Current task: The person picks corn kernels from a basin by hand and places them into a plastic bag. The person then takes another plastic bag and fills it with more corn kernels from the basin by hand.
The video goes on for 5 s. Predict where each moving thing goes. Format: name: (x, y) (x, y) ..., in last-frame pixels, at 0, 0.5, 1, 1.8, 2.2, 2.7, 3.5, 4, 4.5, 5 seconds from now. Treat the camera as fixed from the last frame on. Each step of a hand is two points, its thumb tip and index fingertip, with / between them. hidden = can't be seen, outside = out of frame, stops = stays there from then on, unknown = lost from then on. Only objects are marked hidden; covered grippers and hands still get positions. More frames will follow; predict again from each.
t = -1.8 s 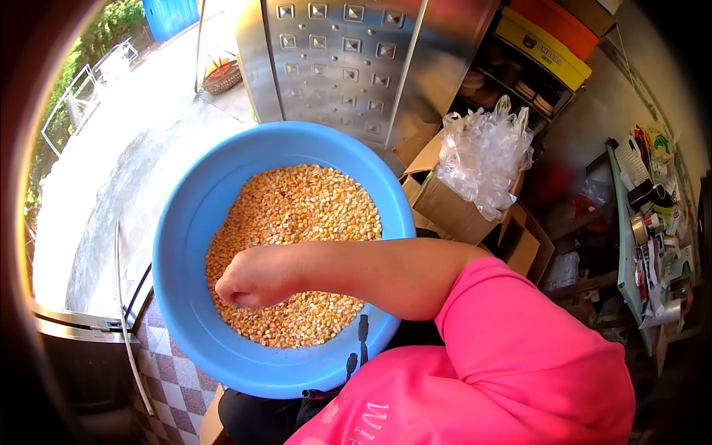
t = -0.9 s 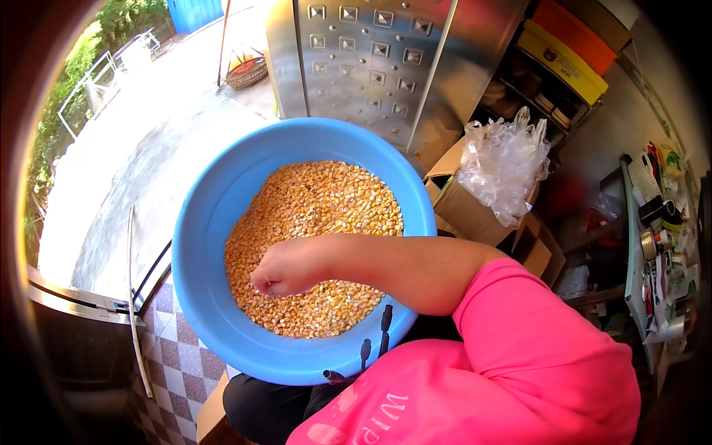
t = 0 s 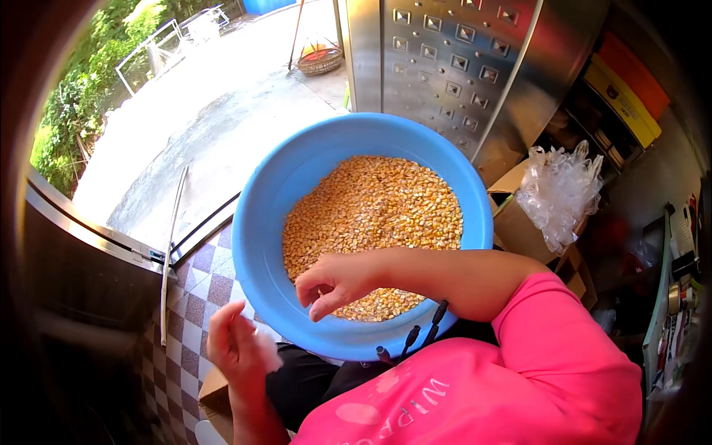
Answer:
clear plastic bag: (265, 349) (304, 238) (299, 235) (314, 227) (311, 240) (323, 233) (311, 231) (324, 208) (321, 217) (332, 237)
left hand: (238, 317)/(240, 306) (285, 235)/(292, 232) (288, 235)/(293, 237) (281, 237)/(293, 241) (276, 236)/(289, 238) (257, 233)/(274, 230) (306, 243)/(291, 230) (283, 249)/(285, 251) (278, 243)/(287, 250) (315, 246)/(300, 250)
right hand: (315, 321)/(312, 309) (308, 228)/(306, 235) (309, 228)/(306, 232) (333, 197)/(329, 196) (328, 235)/(301, 209) (352, 210)/(333, 203) (317, 215)/(311, 212) (358, 165)/(351, 158) (344, 167)/(340, 182) (330, 194)/(324, 215)

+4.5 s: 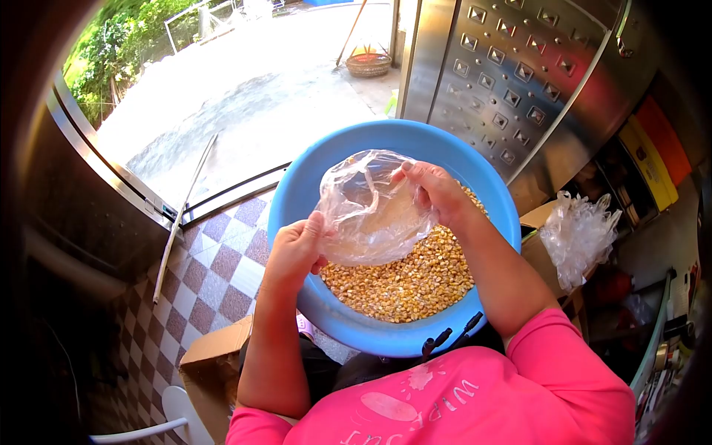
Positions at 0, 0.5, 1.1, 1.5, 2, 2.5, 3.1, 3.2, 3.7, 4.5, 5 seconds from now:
clear plastic bag: (373, 208) (380, 229) (374, 238) (369, 234) (357, 213) stops
left hand: (325, 223)/(330, 233) (363, 234)/(342, 235) (332, 238)/(328, 227) (325, 233)/(323, 227) (313, 226)/(311, 223) (323, 231)/(318, 233) (324, 237)/(322, 237) (326, 237)/(323, 239) stops
right hand: (405, 167)/(396, 180) (388, 188)/(376, 206) (379, 206)/(367, 211) (406, 189)/(393, 180) (389, 227)/(376, 211) (379, 278)/(374, 269) (369, 255)/(358, 248) (359, 234)/(351, 222) (408, 223)/(406, 221) (365, 248)/(358, 242) (420, 201)/(415, 199)

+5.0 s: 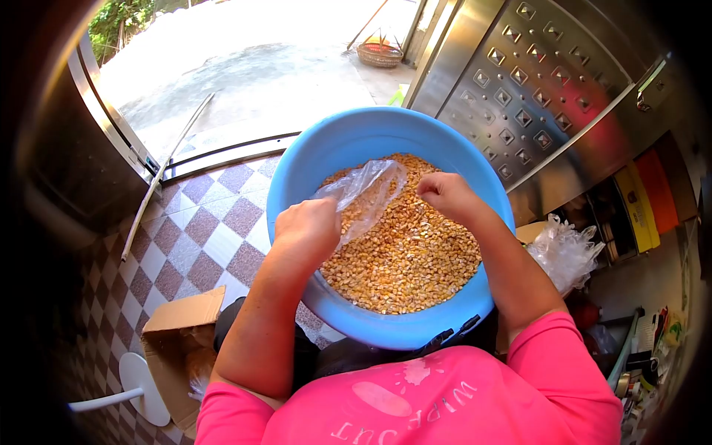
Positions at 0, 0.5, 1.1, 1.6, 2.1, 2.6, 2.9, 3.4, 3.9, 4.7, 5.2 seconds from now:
clear plastic bag: (365, 197) (363, 197) (360, 196) (360, 195) (365, 197) (365, 195) (363, 194) (358, 195) (364, 195) (353, 189) (363, 196)
right hand: (427, 196)/(421, 193) (425, 214)/(423, 214) (420, 259)/(415, 257) (411, 150)/(404, 147) (427, 207)/(423, 208) (427, 211)/(424, 209) (424, 237)/(420, 237) (398, 181)/(394, 184) (388, 283)/(394, 280) (362, 188)/(354, 184) (358, 301)/(358, 298)

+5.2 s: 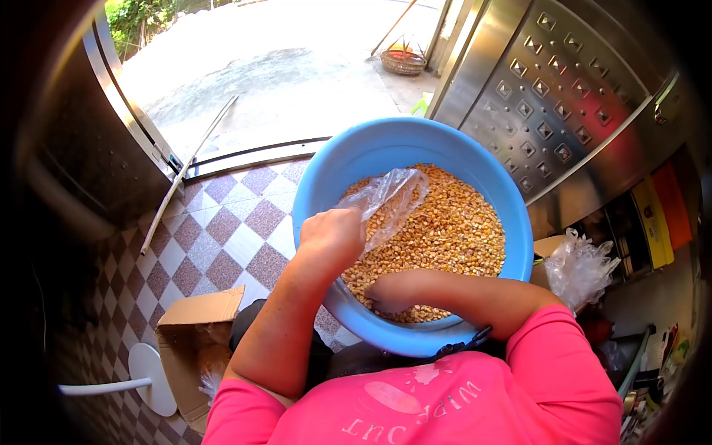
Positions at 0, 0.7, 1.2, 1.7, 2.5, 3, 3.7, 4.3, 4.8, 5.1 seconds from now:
clear plastic bag: (387, 206) (387, 199) (400, 226) (395, 211) (403, 203) (397, 202) (396, 194) (392, 209) (394, 212) (393, 215)
left hand: (358, 226)/(350, 230) (360, 225)/(352, 231) (360, 237)/(360, 238) (362, 233)/(378, 223) (357, 198)/(376, 170) (352, 212)/(369, 189) (336, 216)/(358, 193) (351, 234)/(362, 201) (354, 242)/(365, 210) (358, 247)/(379, 226)
right hand: (376, 307)/(376, 304) (369, 241)/(362, 221) (400, 271)/(390, 261) (394, 195)/(402, 158) (339, 225)/(336, 218) (402, 300)/(399, 296) (365, 215)/(356, 191) (398, 261)/(394, 261) (419, 269)/(423, 267) (409, 300)/(405, 294)

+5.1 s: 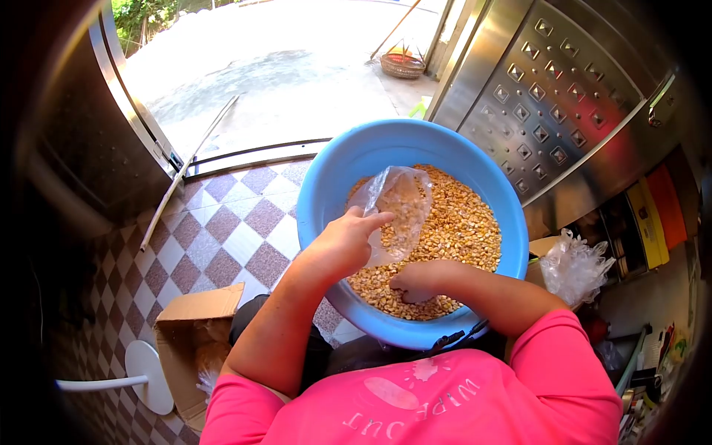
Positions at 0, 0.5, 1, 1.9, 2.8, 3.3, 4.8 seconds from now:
left hand: (360, 242)/(380, 223) (357, 250)/(368, 248) (359, 251)/(368, 248) (358, 253)/(366, 252) stops
right hand: (408, 297)/(404, 291) (403, 227)/(394, 226) (401, 223)/(388, 216) (405, 254)/(395, 255) (398, 294)/(399, 289) (405, 290)/(398, 293) (400, 306)/(394, 302)

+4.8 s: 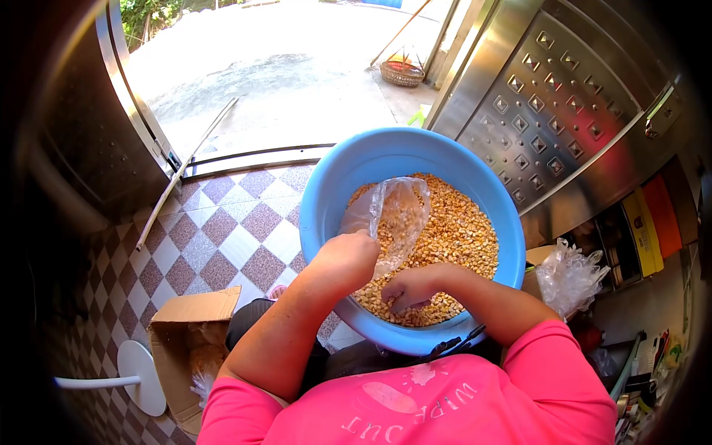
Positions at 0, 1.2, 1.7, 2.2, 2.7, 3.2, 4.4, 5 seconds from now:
right hand: (398, 313)/(393, 308) (395, 289)/(392, 287) (395, 313)/(388, 308) (387, 236)/(377, 222) (413, 257)/(413, 258) (399, 309)/(396, 304) (409, 259)/(406, 259) (403, 306)/(397, 302)

